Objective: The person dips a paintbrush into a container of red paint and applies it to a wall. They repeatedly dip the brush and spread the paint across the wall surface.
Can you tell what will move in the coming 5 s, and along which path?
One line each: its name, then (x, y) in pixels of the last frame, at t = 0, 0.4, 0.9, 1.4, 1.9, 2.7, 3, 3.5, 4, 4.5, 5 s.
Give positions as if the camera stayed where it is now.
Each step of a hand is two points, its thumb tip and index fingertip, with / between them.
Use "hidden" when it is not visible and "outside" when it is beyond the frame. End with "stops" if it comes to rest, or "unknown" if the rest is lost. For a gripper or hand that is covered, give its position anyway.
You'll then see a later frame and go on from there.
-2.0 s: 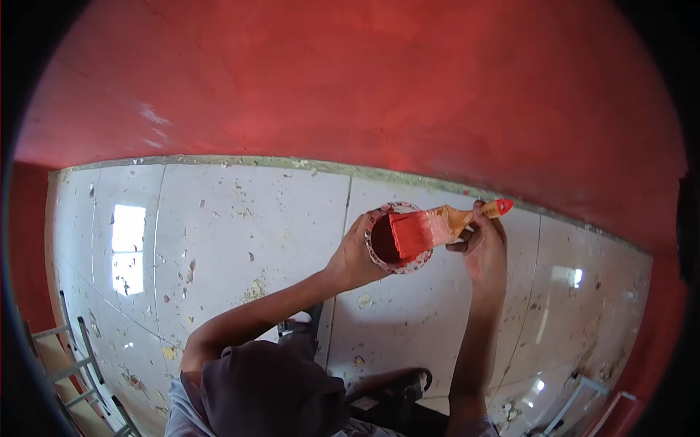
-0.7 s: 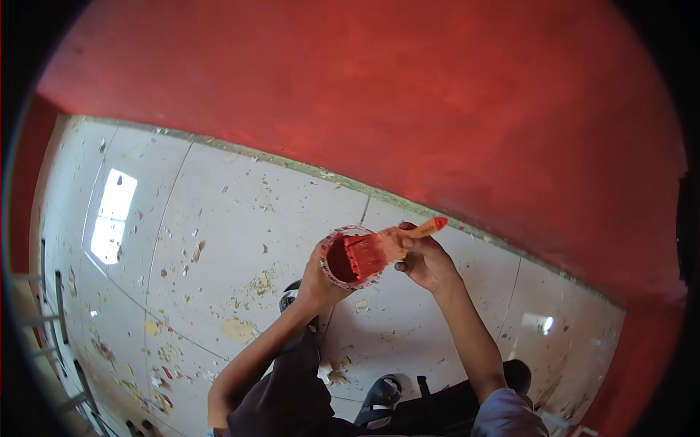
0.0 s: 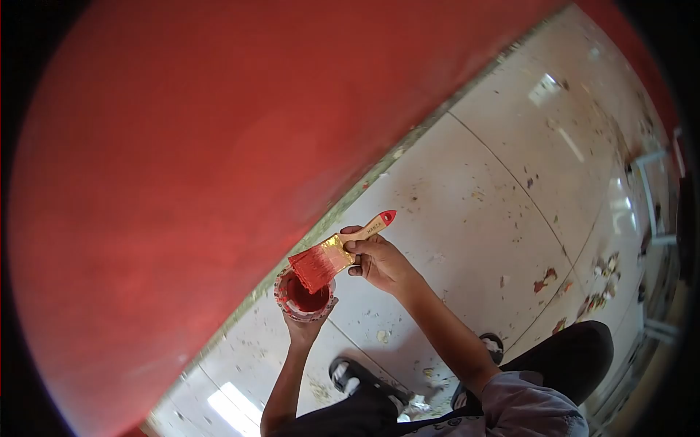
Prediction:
wooden paintbrush with red tip: (342, 249) (405, 192) (479, 137) (487, 143) (516, 107) (537, 79) (532, 68) (530, 66) (526, 70) (525, 60) (531, 63)
plastic cup of red paint: (305, 293) (310, 275) (382, 218) (417, 188) (435, 163) (490, 135) (496, 135) (509, 130) stops
left hand: (337, 301)/(294, 273) (339, 292)/(311, 259) (392, 232)/(391, 203) (439, 210)/(421, 170) (454, 183)/(436, 155) (500, 154)/(494, 124) (510, 153)/(495, 120) (523, 143)/(506, 120) stops
right hand: (350, 244)/(341, 233) (416, 191)/(404, 178) (488, 129)/(466, 125) (497, 140)/(482, 135) (519, 106)/(510, 98) (536, 74)/(535, 76) (529, 62)/(529, 64) (525, 58)/(528, 61) (523, 63)/(523, 65) (523, 55)/(525, 58) (528, 56)/(532, 60)

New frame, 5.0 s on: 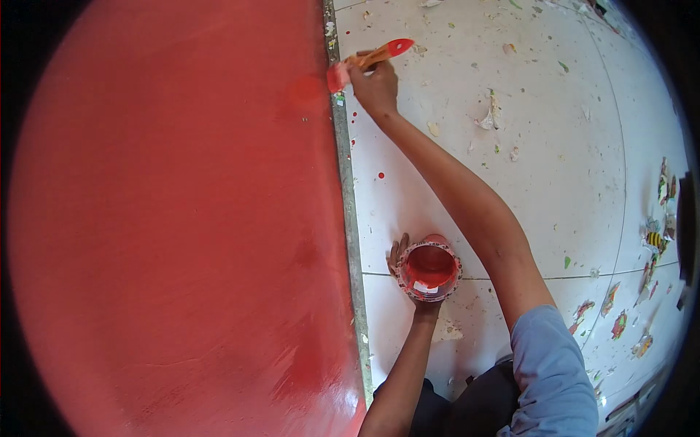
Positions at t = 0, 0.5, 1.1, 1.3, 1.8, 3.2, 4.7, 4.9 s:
wooden paintbrush with red tip: (366, 62) (343, 55) (362, 85) (309, 65) (357, 97) (382, 93) (377, 104) (363, 110)
right hand: (351, 63)/(362, 54) (322, 60)/(328, 51) (339, 81)/(346, 74) (282, 77)/(288, 68) (337, 103)/(347, 87) (360, 98)/(369, 85) (360, 106)/(365, 102) (349, 112)/(355, 100)

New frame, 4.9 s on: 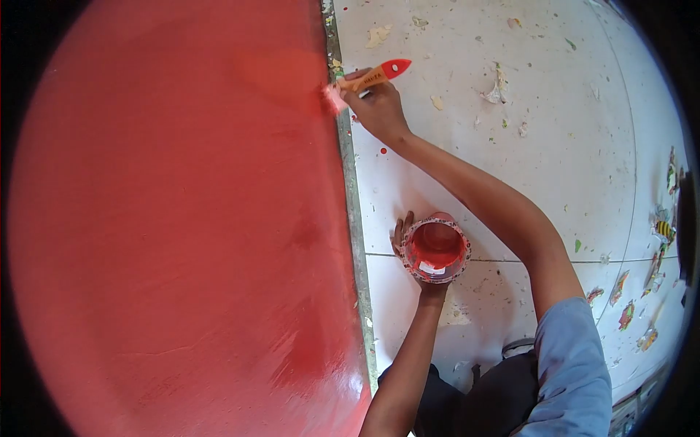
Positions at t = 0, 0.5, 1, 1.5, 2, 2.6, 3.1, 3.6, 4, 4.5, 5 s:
wooden paintbrush with red tip: (362, 83) (369, 65) (379, 81) (352, 93) (298, 82) (288, 70) (303, 58) (339, 111) (366, 115) (322, 148) (365, 138)
plastic cup of red paint: (436, 249) (436, 248) (436, 248) (436, 249) (435, 246) (437, 242) (436, 243) (433, 247) (434, 241) (402, 288) (402, 384)
left hand: (465, 247)/(421, 219) (463, 247)/(422, 222) (465, 247)/(424, 220) (465, 244)/(423, 220) (456, 247)/(425, 226) (460, 247)/(426, 224) (461, 245)/(426, 222) (461, 246)/(425, 222) (461, 244)/(420, 221) (431, 284)/(405, 274) (430, 379)/(400, 368)
right hand: (348, 85)/(353, 73) (353, 70)/(357, 59) (359, 86)/(365, 76) (328, 103)/(331, 92) (261, 103)/(262, 88) (243, 91)/(253, 69) (272, 75)/(272, 56) (324, 125)/(323, 115) (346, 123)/(344, 111) (293, 169)/(295, 148) (347, 146)/(351, 125)

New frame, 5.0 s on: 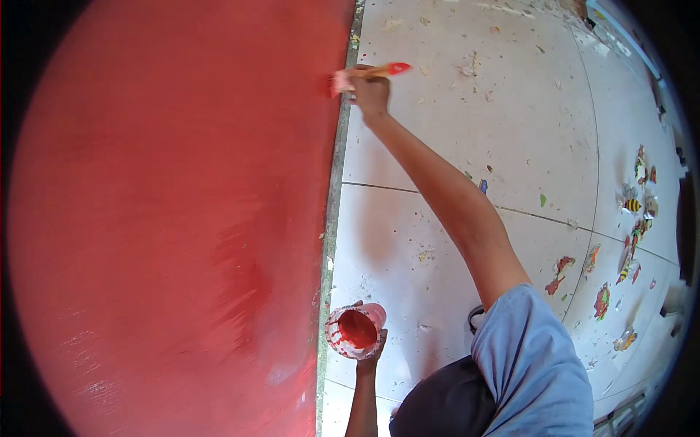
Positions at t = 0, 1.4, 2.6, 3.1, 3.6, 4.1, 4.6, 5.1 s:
wooden paintbrush with red tip: (365, 74) (364, 104) (350, 87) (376, 104) (351, 137) (368, 116) (364, 131) (349, 153)
left hand: (390, 329)/(357, 309) (395, 328)/(361, 310) (376, 329)/(362, 313) (365, 334)/(356, 313) (391, 330)/(354, 313) (386, 331)/(358, 315) stops
right hand: (351, 75)/(358, 65) (347, 105)/(351, 97) (332, 88)/(336, 79) (355, 104)/(357, 95) (335, 137)/(340, 126) (349, 115)/(352, 104) (345, 130)/(349, 124) (329, 158)/(330, 148)

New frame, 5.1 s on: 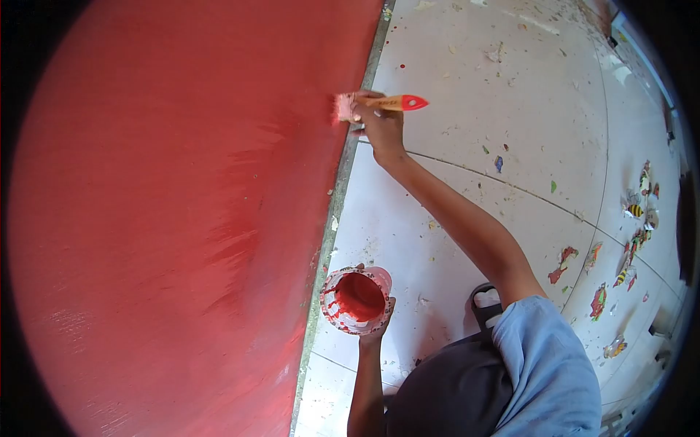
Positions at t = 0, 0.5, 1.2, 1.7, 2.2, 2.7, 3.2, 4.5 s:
wooden paintbrush with red tip: (376, 104) (354, 90) (364, 137) (339, 120) (368, 137) (367, 122) (388, 123) (369, 266)
plastic cup of red paint: (357, 299) (354, 300) (358, 302) (355, 308) (340, 320) (351, 313) (349, 314) (367, 280)
left hand: (389, 290)/(357, 268) (391, 293)/(354, 271) (386, 296)/(357, 273) (374, 302)/(357, 278) (378, 310)/(337, 292) (393, 305)/(351, 285) (365, 309)/(344, 282) (399, 281)/(352, 264)
right hand: (356, 105)/(358, 97) (341, 93)/(345, 79) (347, 135)/(353, 126) (331, 122)/(336, 108) (358, 135)/(362, 125) (345, 121)/(350, 112) (367, 117)/(375, 109) (371, 280)/(364, 253)

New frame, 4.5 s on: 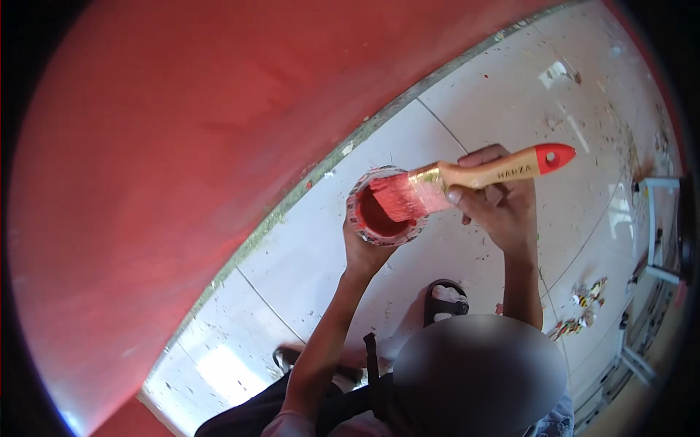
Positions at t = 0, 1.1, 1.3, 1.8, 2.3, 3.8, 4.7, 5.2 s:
wooden paintbrush with red tip: (459, 178) (432, 180) (436, 176) (453, 115) (439, 110) (416, 133) (426, 72) (456, 171)
plastic cup of red paint: (386, 208) (389, 213) (385, 209) (344, 208) (341, 207) (317, 206) (311, 210) (359, 215)
left hand: (417, 225)/(382, 184) (410, 233)/(374, 194) (410, 227)/(377, 193) (380, 220)/(347, 195) (381, 218)/(343, 192) (359, 213)/(319, 189) (353, 215)/(317, 194) (387, 231)/(348, 198)
right hand: (452, 193)/(460, 165) (423, 193)/(425, 171) (441, 177)/(443, 163) (448, 106)/(447, 103) (433, 102)/(437, 97) (411, 125)/(416, 120) (422, 67)/(429, 58) (445, 185)/(451, 150)

